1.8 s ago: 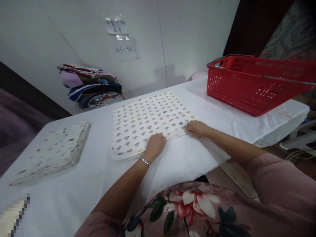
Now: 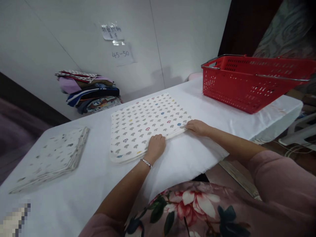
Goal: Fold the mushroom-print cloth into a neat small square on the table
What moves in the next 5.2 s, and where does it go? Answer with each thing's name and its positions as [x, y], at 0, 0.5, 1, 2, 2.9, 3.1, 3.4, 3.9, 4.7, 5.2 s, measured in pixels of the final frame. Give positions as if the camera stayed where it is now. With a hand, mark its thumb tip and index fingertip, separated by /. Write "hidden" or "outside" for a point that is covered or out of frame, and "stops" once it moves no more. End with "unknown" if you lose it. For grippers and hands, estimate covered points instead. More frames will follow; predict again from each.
white mushroom-print cloth: [147, 122] [147, 122] [147, 123] [146, 122] [143, 113] [144, 120] stops
left hand: [163, 142]/[164, 141] [164, 141]/[165, 140] [165, 141]/[164, 140] [162, 142]/[164, 140] [148, 123]/[151, 119] [157, 137]/[159, 135] [158, 138]/[160, 136] [162, 139]/[165, 138] stops

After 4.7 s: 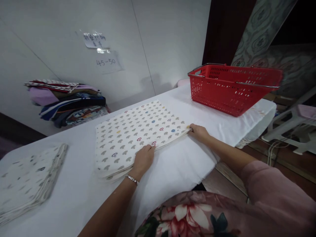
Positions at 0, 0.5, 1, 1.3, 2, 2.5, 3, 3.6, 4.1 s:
right hand: [190, 132]/[189, 129] [184, 136]/[181, 134] [176, 138]/[173, 138] [175, 138]/[173, 138] [167, 146]/[168, 147] [172, 149]/[172, 151] [163, 153]/[162, 153] [168, 154]/[166, 155] [195, 136]/[195, 136]

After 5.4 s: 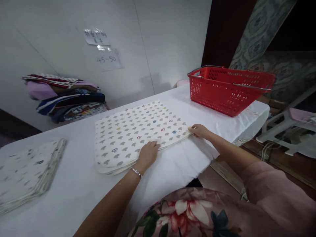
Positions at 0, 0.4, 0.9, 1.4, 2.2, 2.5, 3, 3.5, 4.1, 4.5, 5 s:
white mushroom-print cloth: [136, 131] [141, 129] [145, 132] [140, 133] [131, 138] stops
left hand: [155, 149]/[160, 147] [154, 152]/[158, 149] [132, 164]/[137, 158] [98, 177]/[99, 170] [97, 176]/[104, 177] [101, 174]/[104, 179] [98, 176]/[102, 179] [101, 175]/[105, 179] [101, 177]/[103, 181] [99, 176]/[101, 181] [98, 176]/[101, 182]

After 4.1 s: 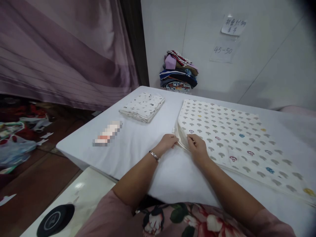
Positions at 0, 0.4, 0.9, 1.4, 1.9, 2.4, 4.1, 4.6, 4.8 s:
white mushroom-print cloth: [226, 134] [227, 133] [227, 133] [227, 133] [229, 134] [230, 135] [218, 129] [220, 131] [221, 131]
left hand: [178, 140]/[177, 143] [179, 139]/[177, 143] [178, 137]/[177, 143] [175, 135]/[173, 140] [178, 138]/[176, 139] [176, 137]/[175, 137] [175, 136]/[174, 135] [175, 135]/[173, 134] [175, 135]/[173, 131]
right hand: [188, 139]/[184, 139] [181, 143]/[181, 143] [185, 140]/[183, 140] [191, 136]/[188, 137] [191, 136]/[188, 137] [190, 137]/[187, 138] [265, 179]/[257, 173] [302, 188]/[306, 198] [296, 186]/[308, 199]

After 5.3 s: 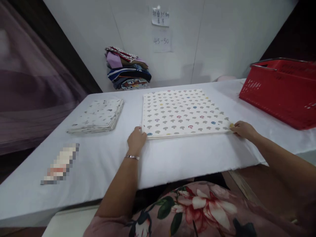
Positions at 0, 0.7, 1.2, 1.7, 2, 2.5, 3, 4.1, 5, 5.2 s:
left hand: [144, 133]/[141, 128] [177, 136]/[177, 135] [177, 134]/[176, 136] [176, 135]/[177, 136] [178, 137]/[177, 137] [177, 134]/[176, 136] [178, 135]/[180, 136] [178, 134]/[179, 136] [180, 134]/[181, 135] [180, 134]/[181, 135]
right hand: [231, 129]/[233, 128] [188, 134]/[185, 135] [187, 134]/[184, 135] [187, 133]/[185, 134] [187, 133]/[184, 135] [186, 133]/[184, 134] [186, 130]/[184, 131] [186, 134]/[183, 133] [196, 133]/[190, 129] [224, 126]/[221, 124]

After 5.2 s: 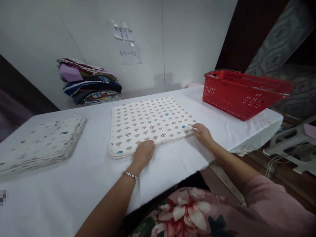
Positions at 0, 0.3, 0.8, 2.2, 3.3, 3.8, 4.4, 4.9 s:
white mushroom-print cloth: [148, 122] [148, 122] [149, 122] [153, 123] [157, 123] [157, 123] [152, 122] [149, 122]
left hand: [154, 147]/[155, 147] [154, 146]/[156, 147] [155, 147]/[157, 148] [155, 149]/[155, 150] [137, 157]/[140, 156] [119, 163]/[125, 161] [128, 158]/[137, 150] [167, 143]/[169, 143]
right hand: [192, 130]/[190, 128] [200, 128]/[202, 132] [199, 126]/[200, 127] [171, 145]/[170, 145] [173, 147]/[172, 147] [172, 147]/[169, 148] [171, 144]/[169, 148] [169, 144]/[169, 144]

